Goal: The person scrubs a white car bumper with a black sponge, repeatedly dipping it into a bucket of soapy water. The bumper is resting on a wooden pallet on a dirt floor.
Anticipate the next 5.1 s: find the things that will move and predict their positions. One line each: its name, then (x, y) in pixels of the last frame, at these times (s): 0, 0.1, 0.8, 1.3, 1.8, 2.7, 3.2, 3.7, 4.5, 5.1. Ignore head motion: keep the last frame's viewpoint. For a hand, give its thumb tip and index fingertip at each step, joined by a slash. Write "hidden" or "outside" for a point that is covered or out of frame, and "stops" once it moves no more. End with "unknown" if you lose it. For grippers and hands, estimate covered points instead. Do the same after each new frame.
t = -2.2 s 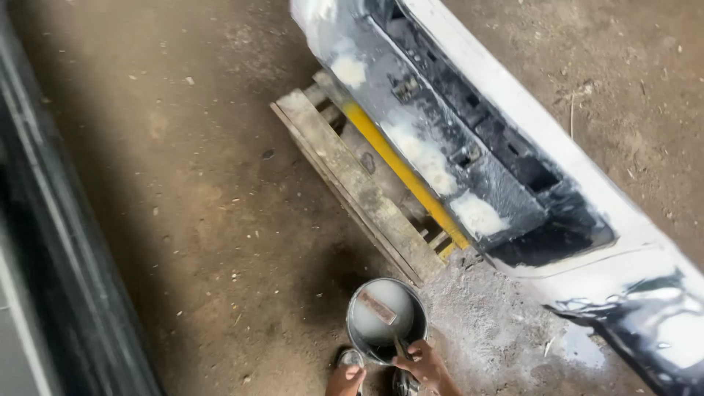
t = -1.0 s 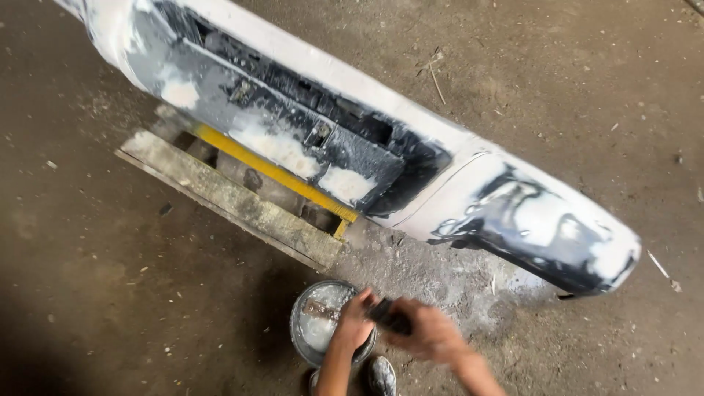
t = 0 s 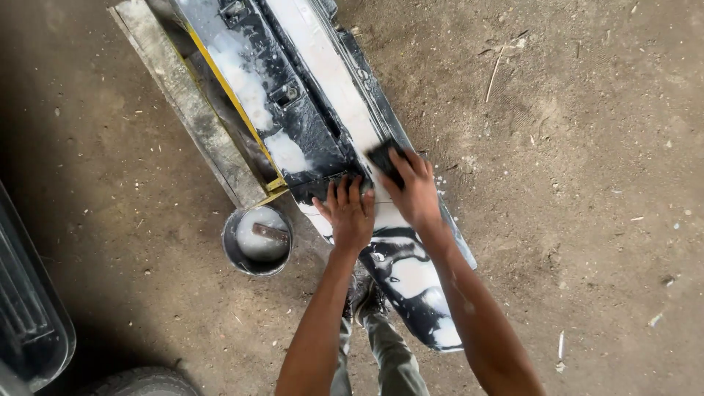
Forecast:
black sanding sponge: (388, 161) (422, 217) (403, 157) (388, 119) (390, 125) (406, 149) (427, 186) (453, 248) (407, 138) (420, 139)
left hand: (369, 192)/(357, 177) (370, 187)/(358, 173) (378, 167)/(359, 154) (384, 174)/(361, 153) (387, 180)/(365, 159) (394, 187)/(370, 163) (395, 192)/(371, 167) (394, 190)/(370, 165) (394, 191)/(370, 166) (376, 133)/(348, 127)
right hand: (383, 178)/(395, 152) (412, 232)/(425, 206) (398, 177)/(403, 144) (387, 150)/(392, 118) (386, 146)/(390, 114) (398, 168)/(406, 134) (418, 204)/(427, 172) (444, 259)/(455, 232) (399, 156)/(406, 121) (412, 149)/(405, 116)

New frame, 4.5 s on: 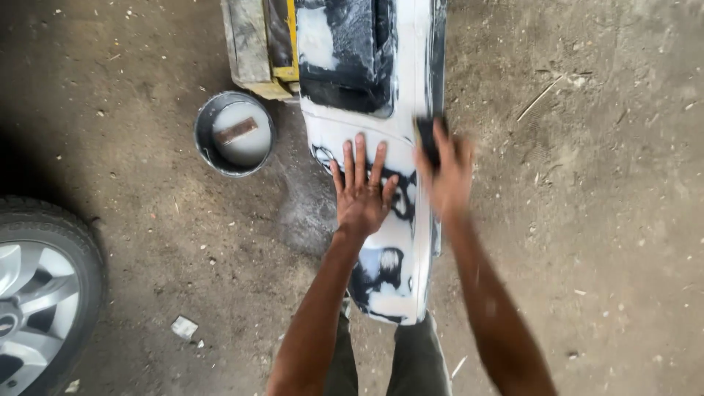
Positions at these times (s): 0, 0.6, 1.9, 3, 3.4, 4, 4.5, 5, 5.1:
black sanding sponge: (431, 140) (444, 145) (422, 62) (393, 75) (398, 95) (336, 90) (389, 89) (395, 88) (321, 81)
left hand: (396, 185)/(384, 150) (406, 119)/(381, 101) (388, 102)/(358, 90) (370, 116)/(341, 108) (370, 119)/(341, 114) (373, 122)/(343, 116) (370, 118)/(341, 112) (370, 122)/(339, 117) (373, 125)/(342, 119)
right hand: (415, 153)/(438, 123) (431, 151)/(441, 116) (425, 75)/(416, 43) (401, 104)/(387, 68) (390, 110)/(375, 77) (342, 111)/(327, 74) (396, 108)/(380, 70) (395, 111)/(375, 73) (327, 102)/(307, 70)

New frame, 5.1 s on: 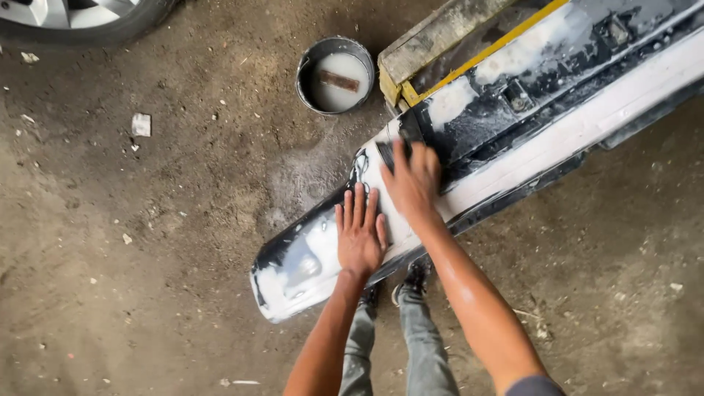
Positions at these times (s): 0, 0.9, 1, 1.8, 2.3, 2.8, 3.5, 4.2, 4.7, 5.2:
black sanding sponge: (395, 155) (574, 108) (523, 154) (613, 122) (579, 139) (508, 175) (615, 104) (543, 153) (495, 180) (501, 203)
left hand: (380, 216)/(373, 188) (386, 217)/(378, 190) (389, 215)/(380, 187) (384, 216)/(378, 191) (385, 212)/(379, 187) (384, 214)/(376, 188) (392, 224)/(366, 210) (423, 221)/(381, 229) (420, 230)/(382, 241) (521, 184)/(495, 199)
right hand: (381, 168)/(398, 140) (549, 115)/(590, 88) (510, 149)/(565, 147) (593, 122)/(602, 127) (586, 133)/(587, 139) (512, 162)/(488, 177) (602, 111)/(600, 97) (536, 164)/(530, 150) (495, 196)/(484, 167) (551, 148)/(533, 134)

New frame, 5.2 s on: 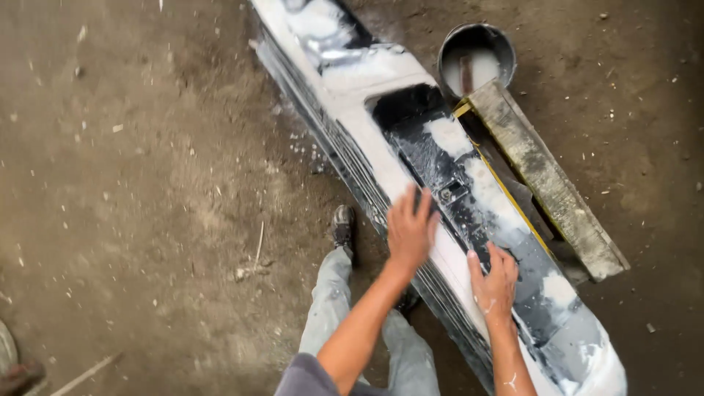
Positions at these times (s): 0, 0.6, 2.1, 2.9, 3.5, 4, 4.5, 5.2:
black sanding sponge: (421, 205) (423, 241) (383, 179) (390, 162) (435, 254) (386, 175) (336, 105) (353, 135)
left hand: (440, 225)/(427, 198) (439, 242)/(436, 233) (401, 169)/(389, 161) (410, 167)/(401, 152) (441, 256)/(444, 245) (397, 179)/(400, 169) (353, 113)/(344, 96) (367, 143)/(361, 127)
right hand: (471, 260)/(487, 245) (472, 258)/(473, 263) (470, 260)/(472, 268) (478, 258)/(475, 273) (479, 257)/(472, 260) (479, 259)/(473, 264) (483, 258)/(478, 264) (481, 255)/(477, 258)

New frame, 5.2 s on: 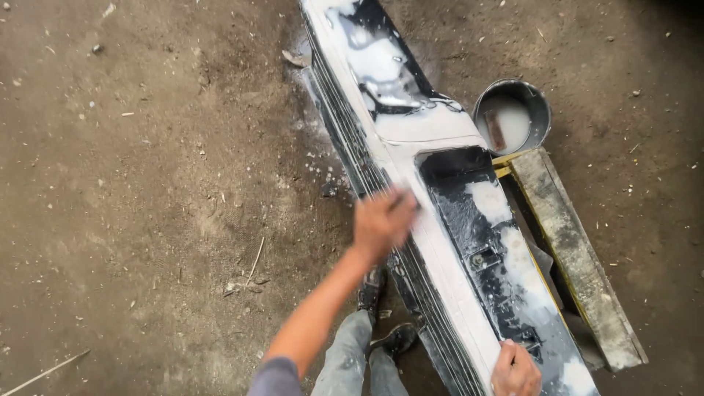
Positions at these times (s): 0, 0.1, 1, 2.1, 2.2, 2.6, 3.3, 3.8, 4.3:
black sanding sponge: (400, 205) (361, 138) (379, 140) (470, 350) (433, 271) (444, 311) (490, 387) (483, 379) (447, 282)
left hand: (414, 215)/(411, 199) (378, 143)/(366, 126) (396, 147)/(385, 128) (482, 348)/(480, 326) (446, 281)/(448, 272) (452, 313)/(459, 313) (484, 364)/(491, 358) (493, 395)/(500, 384) (456, 296)/(455, 287)
right hand: (511, 344)/(504, 345) (512, 345)/(506, 347) (512, 347)/(507, 346) (516, 369)/(506, 362) (516, 385)/(514, 378) (520, 386)/(513, 392) (524, 388)/(518, 391) (528, 394)/outside (532, 394)/outside

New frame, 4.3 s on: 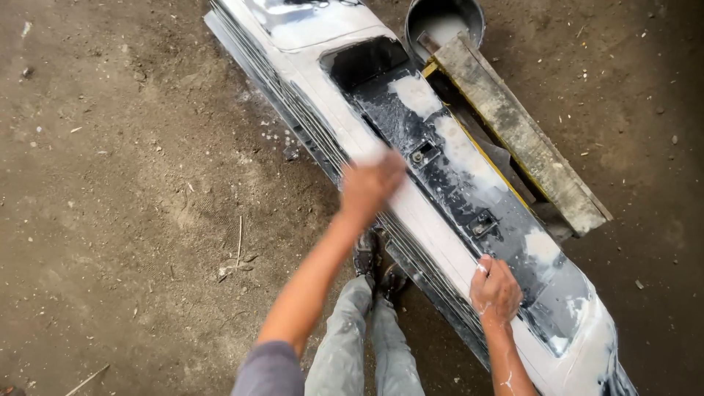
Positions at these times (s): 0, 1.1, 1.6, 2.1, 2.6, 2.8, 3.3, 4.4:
black sanding sponge: (388, 168) (433, 232) (433, 232) (365, 155) (304, 48) (345, 97) (352, 114) (274, 19)
left hand: (399, 181)/(398, 172) (445, 237)/(445, 226) (433, 229)/(437, 216) (377, 160)/(376, 151) (321, 56)/(315, 40) (352, 101)/(354, 88) (357, 111)/(355, 84) (301, 40)/(289, 19)
right hand: (485, 259)/(482, 271) (483, 254)/(480, 263) (482, 261)/(478, 270) (425, 215)/(437, 211) (397, 155)/(405, 157) stops

